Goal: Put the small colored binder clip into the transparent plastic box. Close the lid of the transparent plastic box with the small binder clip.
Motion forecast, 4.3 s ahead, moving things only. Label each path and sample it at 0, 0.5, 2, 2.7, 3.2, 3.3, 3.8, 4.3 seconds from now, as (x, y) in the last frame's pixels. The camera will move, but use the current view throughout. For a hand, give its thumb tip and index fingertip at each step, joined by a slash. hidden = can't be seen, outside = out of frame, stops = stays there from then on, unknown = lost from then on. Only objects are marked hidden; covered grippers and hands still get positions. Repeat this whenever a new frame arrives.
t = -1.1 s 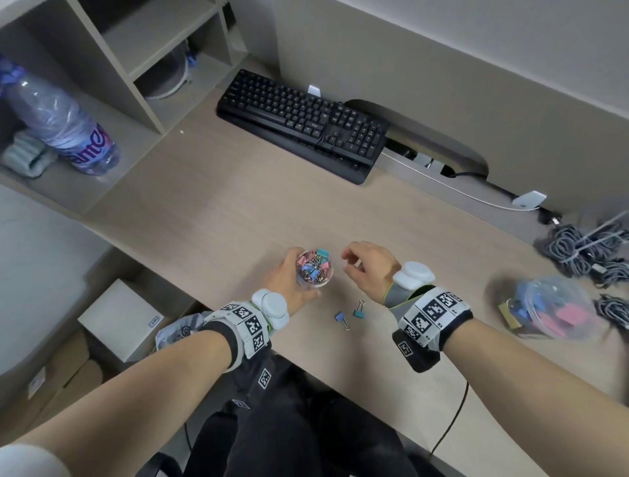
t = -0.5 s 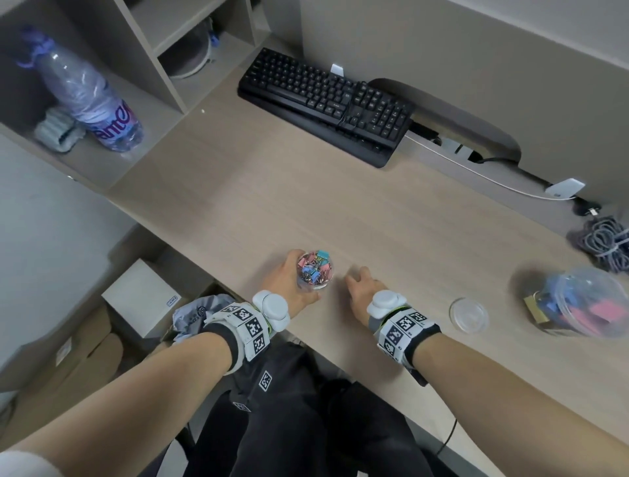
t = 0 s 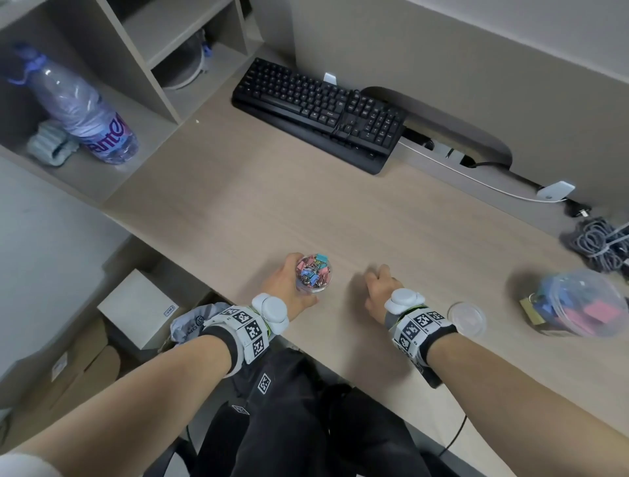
small clear plastic box of colored clips: (313, 272) (319, 266) (394, 192) (432, 219) (430, 223) (430, 222) (432, 207) (424, 197)
round clear plastic lid: (467, 320) (467, 320) (467, 320) (467, 320) (477, 278) (479, 270) (444, 197) (440, 184)
small blue binder clip: hidden hidden (396, 175) (435, 200) (436, 207) (436, 205) hidden hidden
left hand: (318, 299)/(304, 259) (321, 291)/(311, 252) (398, 219)/(395, 183) (432, 246)/(432, 205) (427, 249)/(428, 209) (427, 249)/(429, 210) (432, 236)/(434, 199) (424, 224)/(429, 184)
right hand: (374, 297)/(371, 283) (388, 291)/(384, 278) (409, 192)/(405, 173) (472, 277)/(491, 276) (467, 285)/(484, 281) (469, 269)/(489, 265) (428, 208)/(457, 172) (427, 171)/(452, 181)

